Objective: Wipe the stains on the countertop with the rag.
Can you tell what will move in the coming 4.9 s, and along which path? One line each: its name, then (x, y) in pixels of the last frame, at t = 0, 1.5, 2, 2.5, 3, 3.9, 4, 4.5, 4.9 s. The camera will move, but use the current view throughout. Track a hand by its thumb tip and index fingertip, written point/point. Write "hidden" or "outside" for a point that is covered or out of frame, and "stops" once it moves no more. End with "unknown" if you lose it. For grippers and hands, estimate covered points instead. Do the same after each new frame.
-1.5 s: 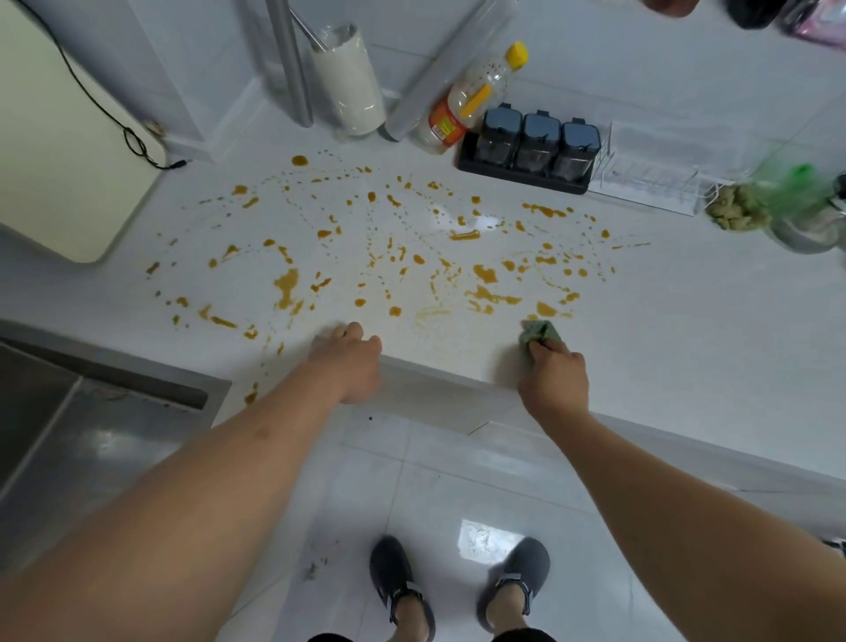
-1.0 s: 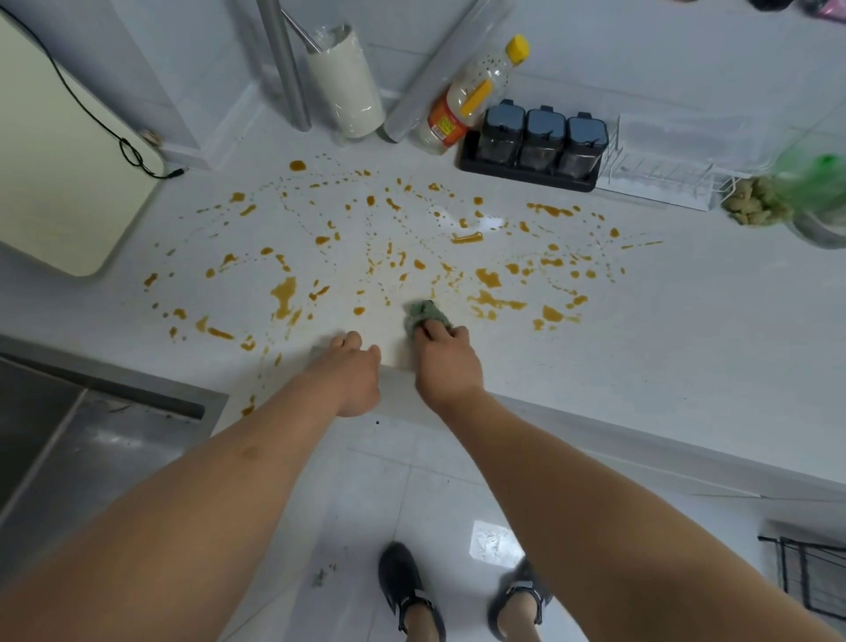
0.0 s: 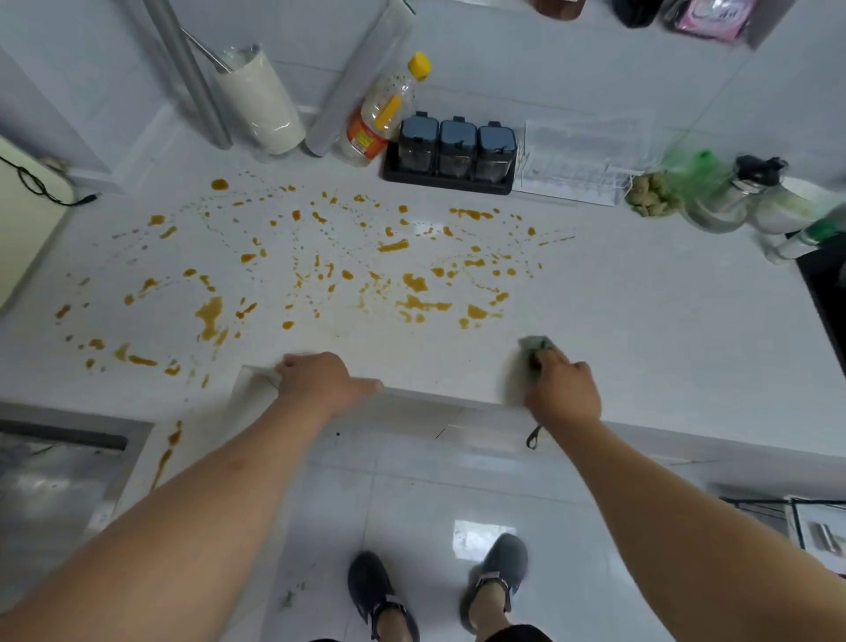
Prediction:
green-gray rag: (535, 352) (535, 306) (583, 335) (411, 352) (608, 322) (561, 332) (483, 330) (597, 357) (845, 399)
left hand: (382, 389)/(329, 394) (387, 383)/(329, 356) (387, 386)/(326, 361) (393, 388)/(334, 377) (389, 390)/(331, 374) (394, 390)/(333, 376) (394, 389)/(334, 374) (494, 362)/(480, 367) (568, 382)/(522, 376)
right hand: (545, 390)/(536, 363) (533, 333)/(527, 314) (578, 348)/(587, 351) (435, 384)/(413, 369) (591, 361)/(587, 344) (538, 370)/(554, 347) (469, 376)/(484, 332) (601, 409)/(601, 363) (826, 440)/(831, 413)

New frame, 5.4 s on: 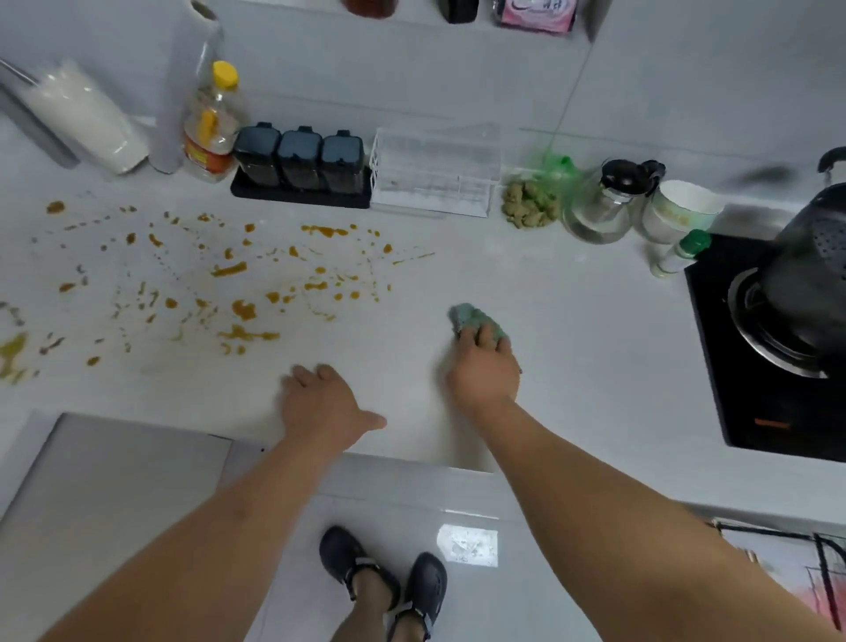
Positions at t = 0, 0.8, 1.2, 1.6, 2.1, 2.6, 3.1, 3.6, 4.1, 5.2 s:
green-gray rag: (473, 323) (395, 242) (402, 254) (326, 311) (327, 293) (367, 251) (389, 250) (341, 354) (354, 227) (336, 251)
left hand: (385, 415)/(310, 362) (321, 398)/(226, 393) (326, 397)/(232, 396) (327, 397)/(239, 401) (327, 398)/(239, 400) (328, 398)/(237, 397) (329, 399)/(250, 403) (329, 397)/(253, 402) (327, 399)/(251, 402) (327, 398)/(245, 401)
right hand: (469, 365)/(472, 333) (397, 279)/(396, 257) (429, 282)/(406, 262) (354, 337)/(330, 319) (356, 323)/(325, 300) (381, 282)/(362, 258) (410, 267)/(393, 258) (387, 358)/(359, 357) (376, 252)/(354, 234) (364, 272)/(339, 256)

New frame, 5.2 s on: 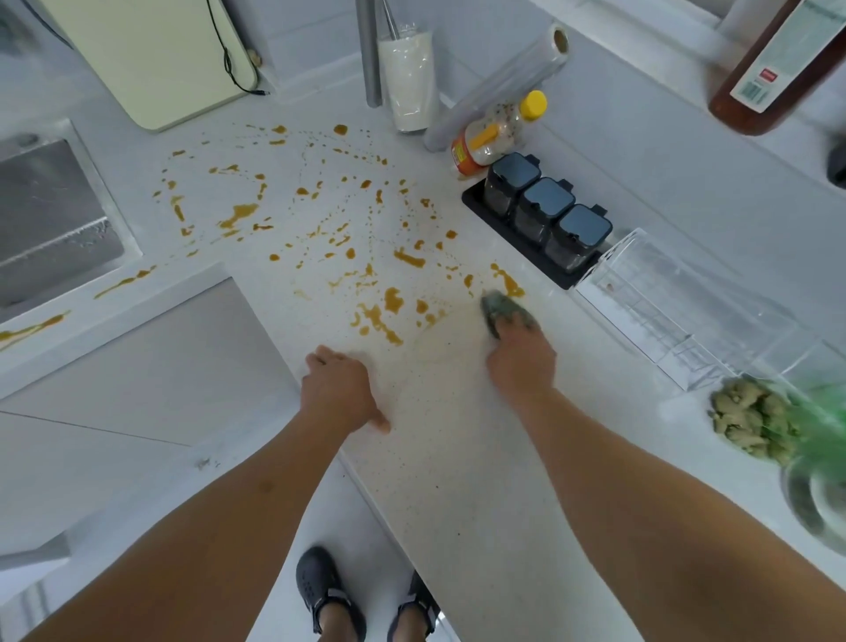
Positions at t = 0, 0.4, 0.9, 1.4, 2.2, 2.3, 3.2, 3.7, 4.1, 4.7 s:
green-gray rag: (502, 311) (495, 346) (407, 386) (420, 346) (366, 350) (367, 367) (491, 400) (326, 363) (542, 411) (512, 418)
left hand: (391, 431)/(335, 373) (391, 432)/(335, 372) (391, 431)/(331, 361) (385, 426)/(329, 358) (334, 395)/(297, 345) (333, 394)/(297, 363) (334, 398)/(296, 370) (314, 363)/(296, 364) (333, 398)/(301, 361) (335, 402)/(300, 372)
right hand: (511, 350)/(502, 317) (522, 380)/(499, 346) (439, 422)/(415, 393) (426, 386)/(422, 350) (359, 389)/(364, 365) (379, 405)/(374, 375) (517, 419)/(524, 408) (335, 390)/(342, 381) (541, 446)/(544, 438) (515, 451)/(519, 442)

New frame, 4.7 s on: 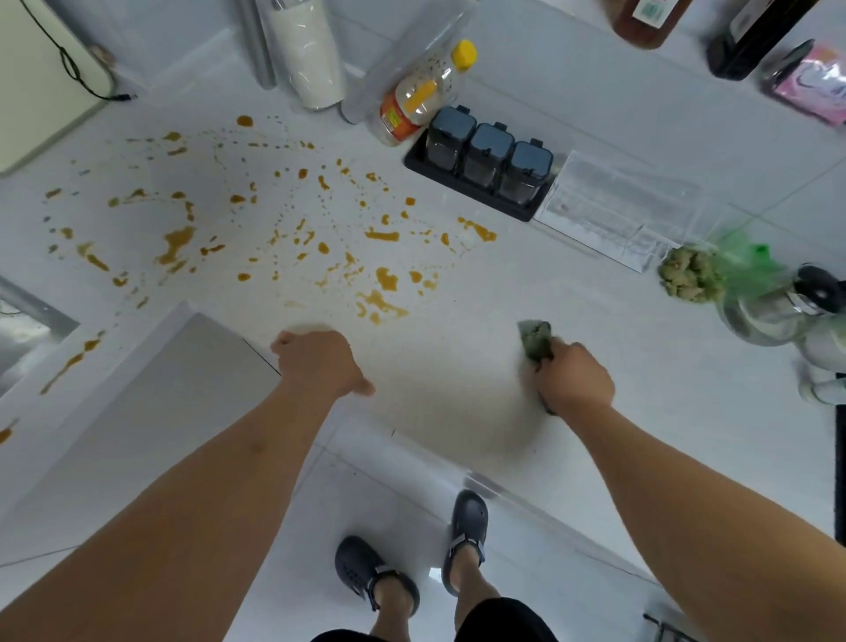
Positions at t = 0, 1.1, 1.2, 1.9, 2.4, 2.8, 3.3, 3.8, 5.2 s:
green-gray rag: (537, 342) (524, 255) (511, 244) (462, 218) (467, 215) (449, 263) (410, 308) (430, 275) (415, 309)
left hand: (379, 392)/(328, 379) (396, 382)/(314, 354) (398, 386)/(322, 358) (400, 379)/(318, 357) (398, 379)/(349, 371) (401, 378)/(350, 371) (407, 376)/(348, 368) (406, 379)/(342, 370) (400, 379)/(334, 370)
right hand: (552, 366)/(548, 359) (536, 278)/(536, 275) (524, 266)/(521, 264) (484, 233)/(472, 227) (487, 230)/(481, 233) (477, 274)/(461, 259) (435, 306)/(419, 299) (443, 281)/(437, 255) (438, 315)/(418, 282)

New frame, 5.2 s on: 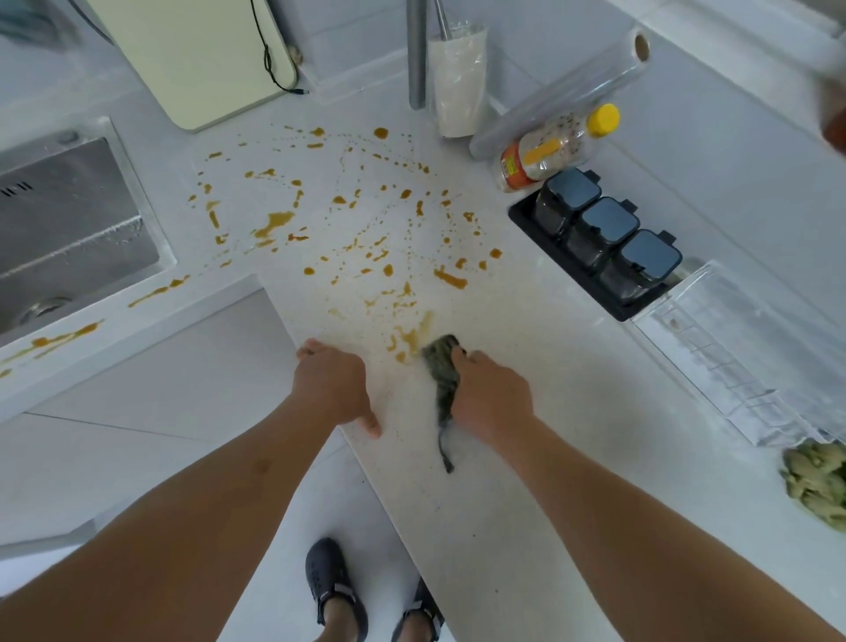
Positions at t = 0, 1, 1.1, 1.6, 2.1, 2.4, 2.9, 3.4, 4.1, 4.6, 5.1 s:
green-gray rag: (443, 367) (493, 340) (426, 345) (472, 351) (483, 354) (355, 330) (340, 315) (445, 362) (479, 322) (443, 353) (455, 362)
left hand: (391, 432)/(340, 390) (386, 432)/(341, 388) (388, 434)/(338, 398) (343, 398)/(312, 370) (321, 363)/(291, 301) (321, 364)/(290, 298) (321, 361)/(291, 297) (326, 365)/(299, 315) (326, 364)/(296, 322) (325, 362)/(296, 317) (324, 362)/(293, 312)
right hand: (463, 383)/(460, 340) (507, 352)/(518, 333) (440, 367)/(450, 327) (457, 383)/(501, 346) (463, 383)/(494, 375) (355, 364)/(387, 322) (335, 351)/(369, 309) (462, 363)/(458, 356) (487, 308)/(486, 312) (398, 365)/(415, 334) (405, 360)/(443, 342)

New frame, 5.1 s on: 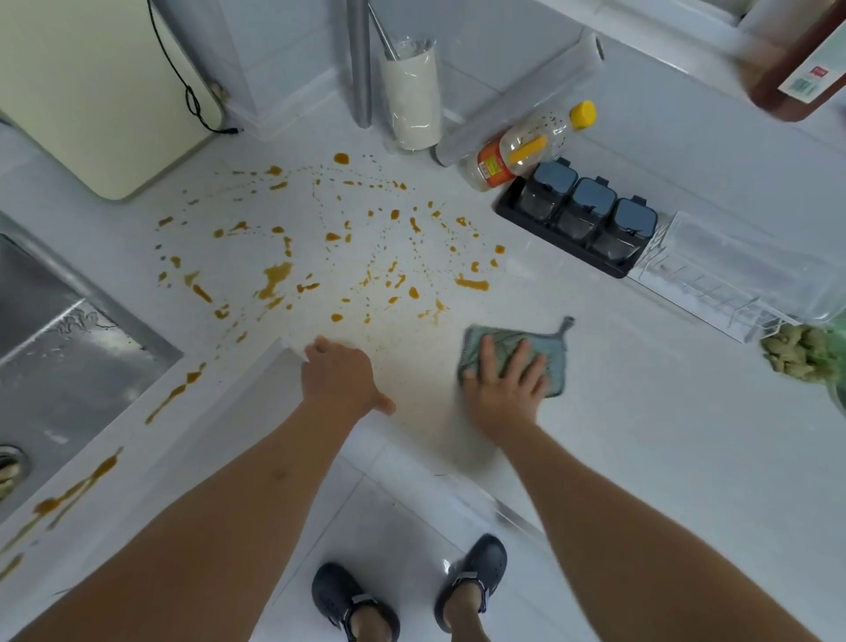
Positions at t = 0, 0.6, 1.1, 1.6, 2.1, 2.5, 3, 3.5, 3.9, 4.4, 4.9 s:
green-gray rag: (513, 357) (602, 355) (524, 346) (406, 347) (410, 340) (459, 333) (492, 325) (497, 351) (415, 355) (589, 445) (510, 371)
left hand: (399, 401)/(339, 364) (401, 401)/(339, 365) (401, 403)/(327, 342) (351, 388)/(309, 365) (365, 382)/(310, 360) (360, 385)/(309, 358) (360, 385)/(310, 366) (361, 382)/(305, 354) (352, 383)/(315, 355) (475, 441)/(406, 394) (479, 450)/(420, 413)
right hand: (468, 372)/(491, 343) (552, 346)/(579, 331) (482, 361)/(504, 332) (366, 374)/(386, 334) (363, 363)/(390, 325) (438, 342)/(441, 331) (484, 338)/(482, 342) (465, 374)/(476, 343) (370, 380)/(387, 338) (549, 462)/(561, 419) (471, 390)/(479, 351)

